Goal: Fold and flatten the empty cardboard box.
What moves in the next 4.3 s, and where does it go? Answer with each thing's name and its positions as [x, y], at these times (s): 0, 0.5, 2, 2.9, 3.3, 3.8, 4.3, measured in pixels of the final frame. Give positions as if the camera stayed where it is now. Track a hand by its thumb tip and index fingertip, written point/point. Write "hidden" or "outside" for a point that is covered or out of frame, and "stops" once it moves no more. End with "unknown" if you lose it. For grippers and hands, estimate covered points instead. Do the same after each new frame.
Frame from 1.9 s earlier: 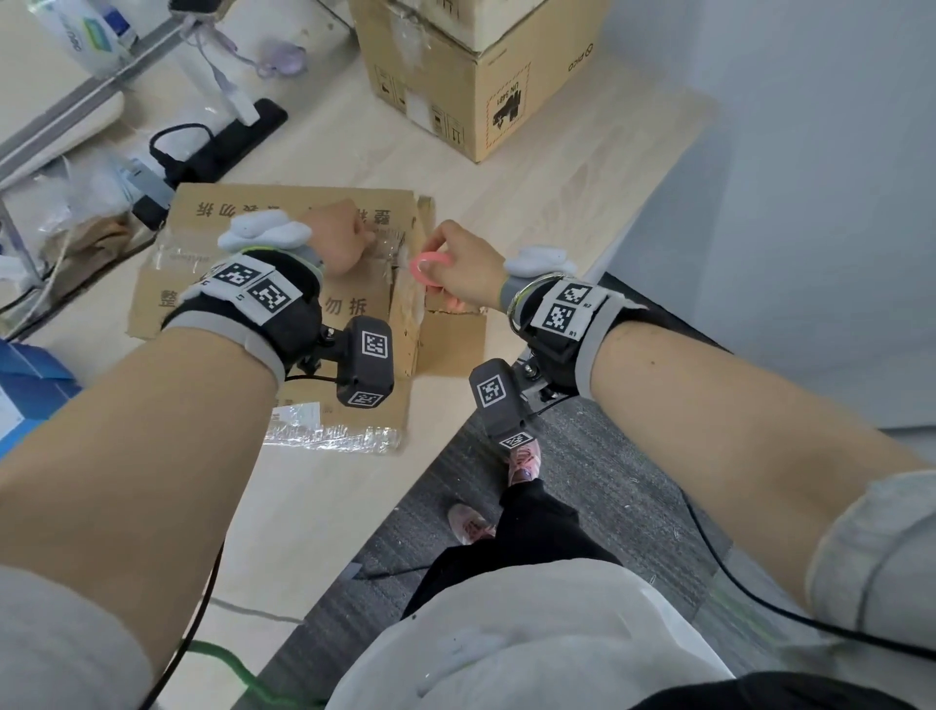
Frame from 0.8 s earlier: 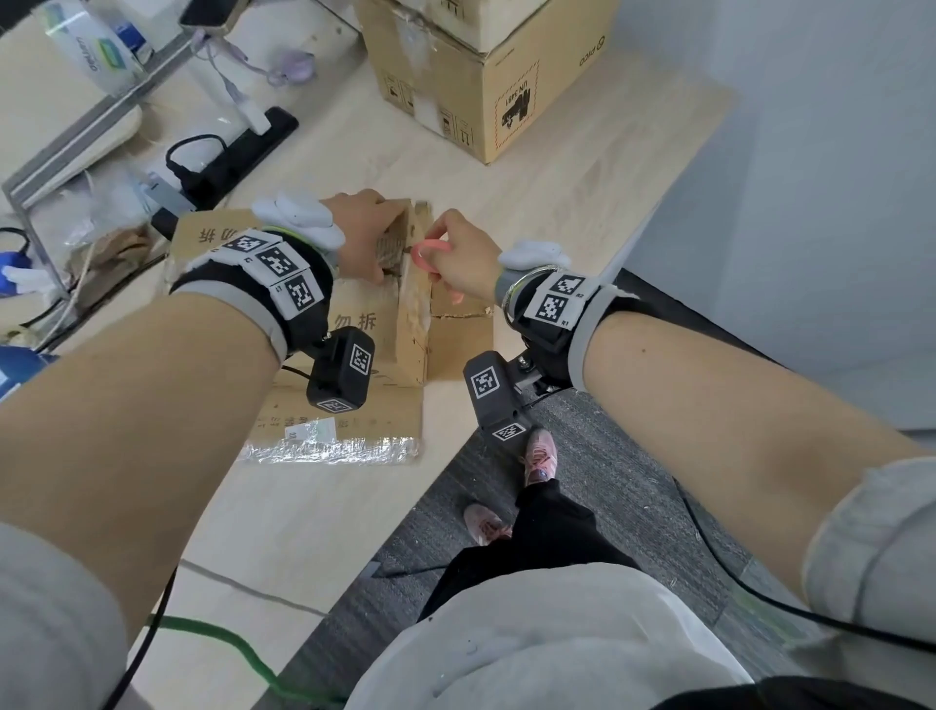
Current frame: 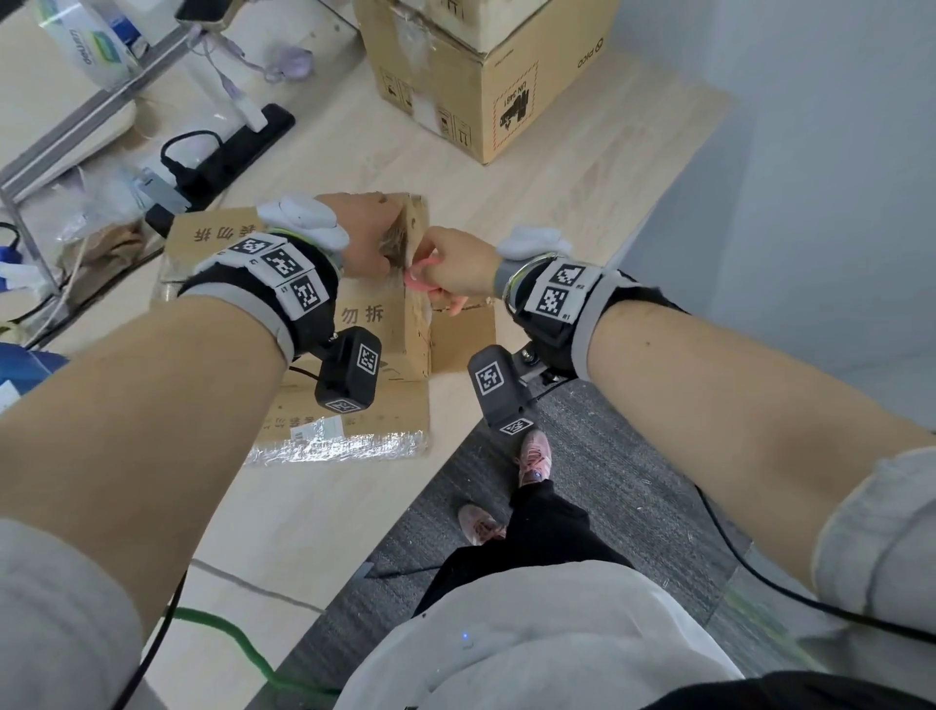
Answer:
brown cardboard box with Chinese print: [345, 290] [308, 303] [345, 328] [340, 299] [347, 288] [342, 288] [337, 292]
small pink box cutter: [421, 272] [365, 246] [397, 322] [447, 227] [462, 260] [465, 285] [459, 299]
left hand: [387, 261]/[384, 229] [312, 280]/[290, 237] [319, 448]/[287, 393] [441, 316]/[412, 308] [437, 319]/[406, 299] [423, 285]/[405, 291] [406, 290]/[403, 288]
right hand: [424, 274]/[424, 281] [360, 246]/[340, 237] [402, 394]/[387, 335] [461, 271]/[426, 238] [458, 261]/[444, 248] [468, 284]/[459, 269] [463, 292]/[455, 288]

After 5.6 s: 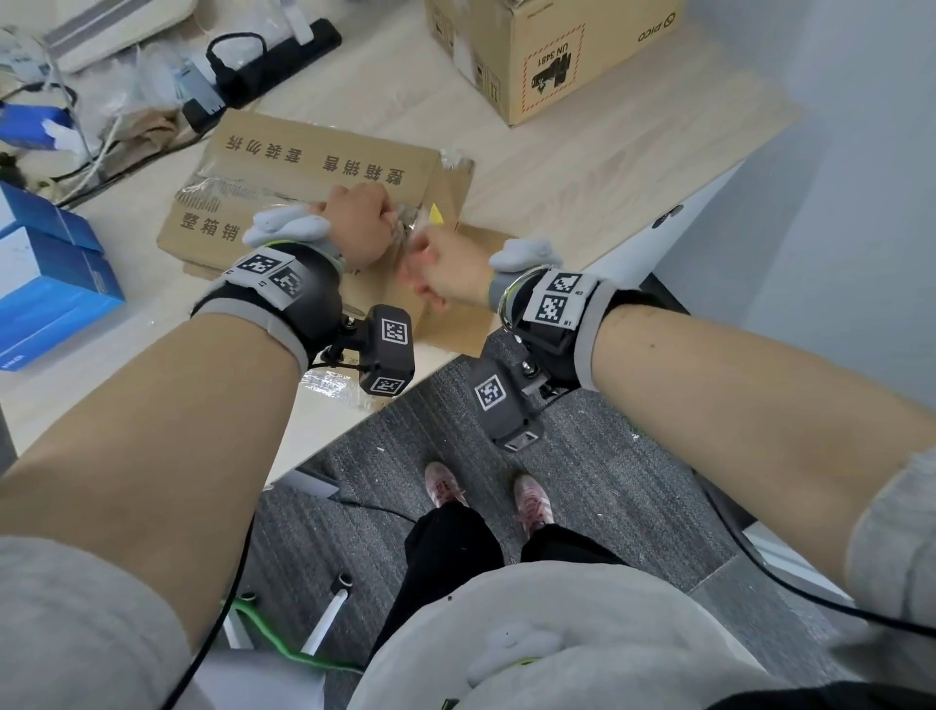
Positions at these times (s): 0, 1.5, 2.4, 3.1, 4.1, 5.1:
brown cardboard box with Chinese print: [314, 220] [339, 234] [356, 236] [310, 231] [294, 275] [285, 306]
small pink box cutter: [418, 261] [433, 214] [450, 206] [538, 232] hidden hidden
left hand: [385, 209]/[385, 213] [379, 214]/[423, 165] [411, 197]/[425, 155] [372, 151]/[352, 188] [212, 264]/[215, 256] [259, 375]/[261, 357]
right hand: [416, 261]/[408, 266] [444, 200]/[441, 201] [447, 197]/[459, 194] [538, 235]/[552, 220] [310, 251]/[307, 219] [344, 318]/[341, 303]

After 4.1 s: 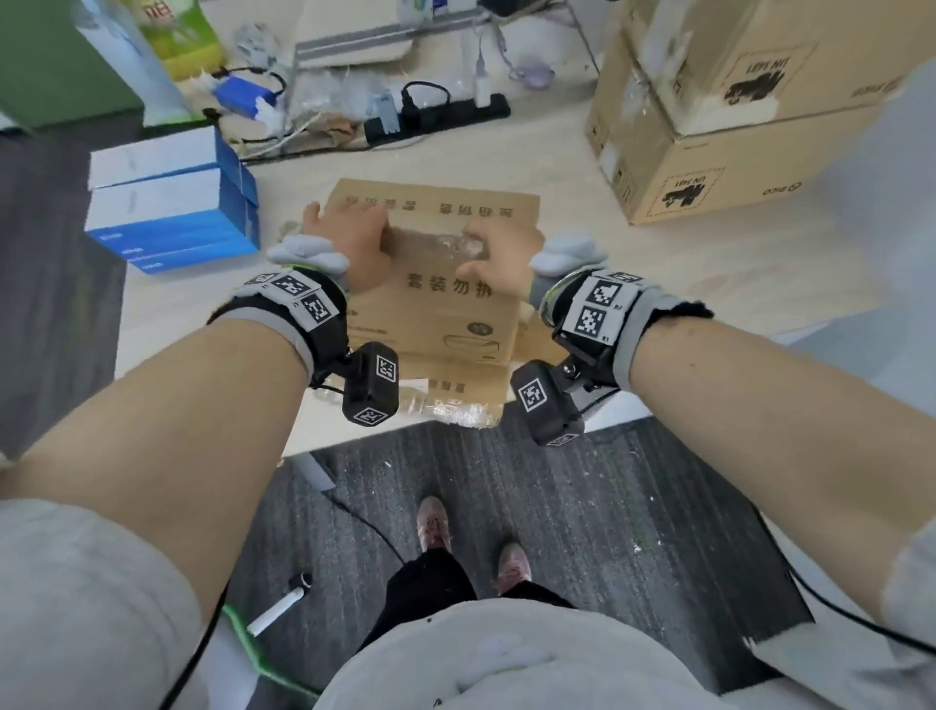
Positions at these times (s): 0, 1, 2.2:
brown cardboard box with Chinese print: [431, 278] [410, 300] [398, 272]
left hand: [374, 247]/[377, 241] [365, 348]/[369, 334] [323, 233]/[317, 215]
right hand: [455, 264]/[460, 239] [453, 327]/[453, 314] [418, 205]/[426, 187]

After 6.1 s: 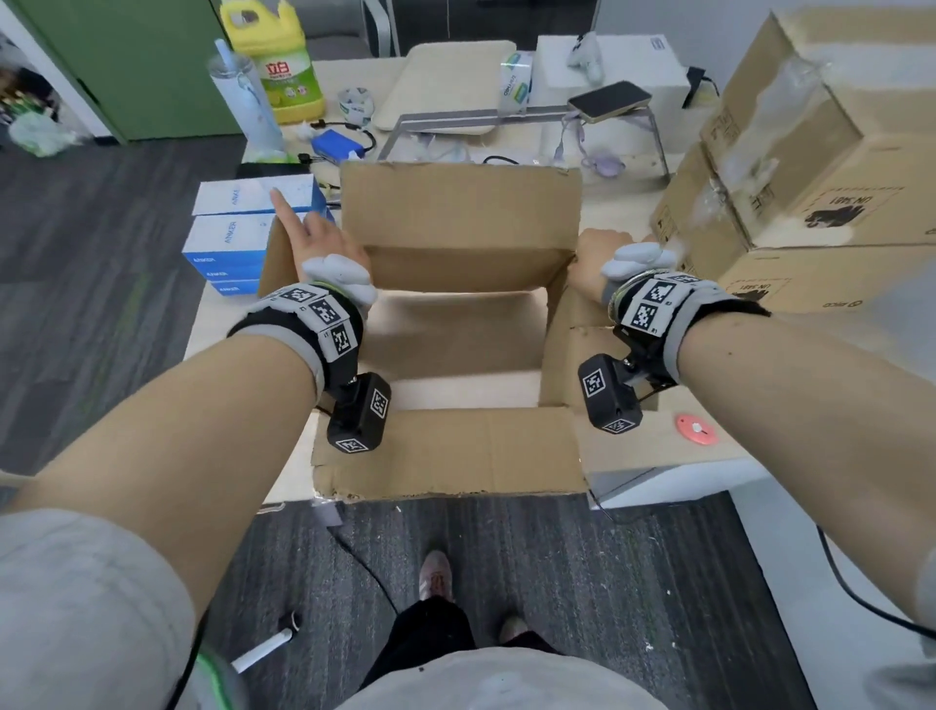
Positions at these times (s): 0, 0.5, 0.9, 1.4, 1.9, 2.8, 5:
brown cardboard box with Chinese print: [461, 329] [402, 330] [424, 378] [475, 399] [499, 403] [478, 363] [320, 388]
left hand: [336, 248]/[322, 266] [240, 256]/[228, 248] [282, 297]/[279, 289] [342, 321]/[344, 313] [445, 427]/[406, 362] [361, 327]/[383, 304] unknown
right hand: [542, 245]/[554, 251] [544, 282]/[592, 209] [560, 275]/[534, 256] [601, 341]/[576, 329] [610, 372]/[569, 354] [575, 332]/[555, 298] [423, 440]/[410, 401]

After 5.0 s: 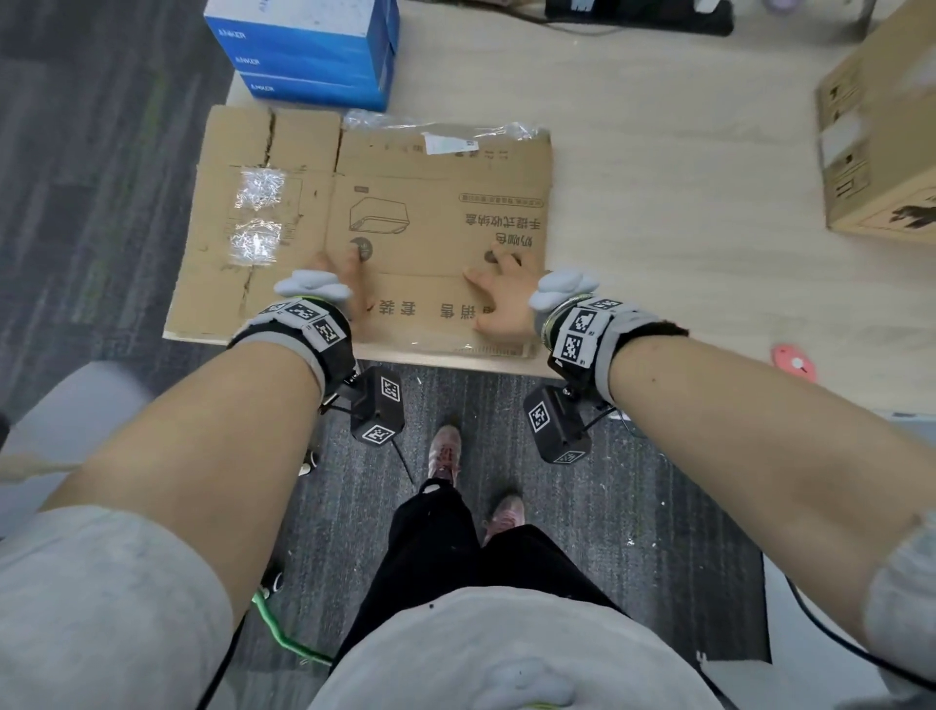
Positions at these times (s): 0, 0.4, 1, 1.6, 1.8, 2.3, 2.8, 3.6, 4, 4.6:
brown cardboard box with Chinese print: [366, 234] [372, 221] [374, 203] [361, 206] [366, 204] [349, 229] [318, 209] [472, 261] [471, 263] [482, 277]
right hand: [477, 318]/[467, 270] [546, 292]/[542, 255] [530, 213]/[554, 182] [519, 177]/[535, 90] [523, 175]/[547, 91] [478, 257]/[522, 197] [445, 221]/[487, 156] [626, 306]/[643, 262] [594, 301]/[657, 251] [585, 386]/[551, 334]

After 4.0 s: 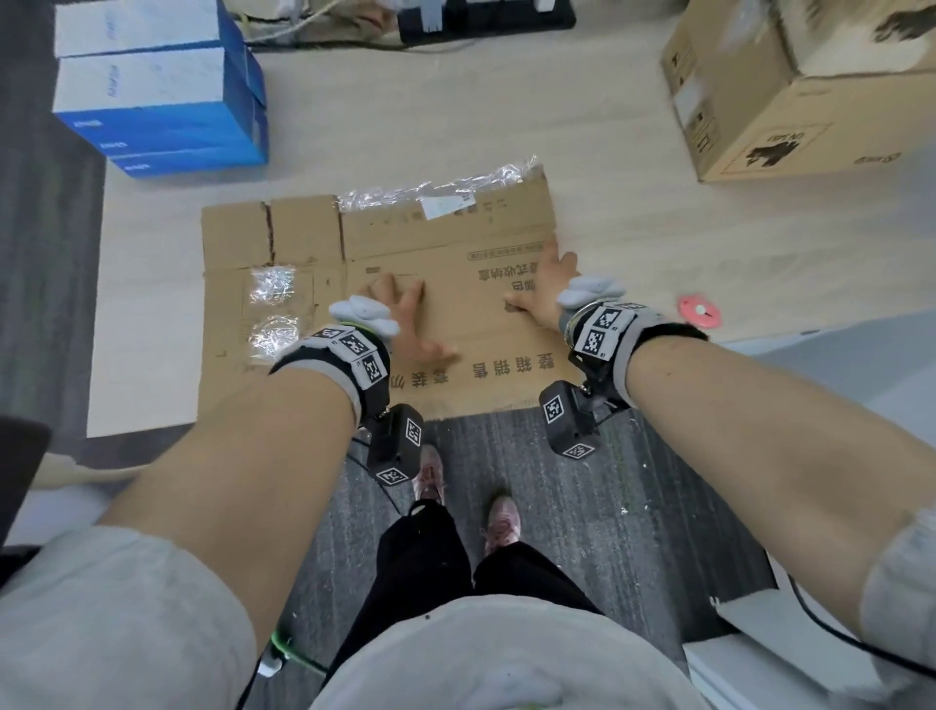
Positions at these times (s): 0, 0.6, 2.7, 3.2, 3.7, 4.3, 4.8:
brown cardboard box with Chinese print: [380, 290] [391, 302] [336, 273] [239, 301] [250, 280] [258, 259] [251, 267]
small pink box cutter: [699, 310] [699, 310] [699, 310] [699, 310] [699, 310] [639, 287] [588, 266]
left hand: [455, 353]/[420, 281] [393, 446]/[386, 348] [286, 371]/[291, 349] unknown
right hand: [504, 298]/[550, 239] [513, 380]/[472, 339] [477, 328]/[434, 311] [359, 366]/[344, 331] [557, 285]/[578, 248] [658, 313]/[681, 293] [593, 262]/[602, 253]

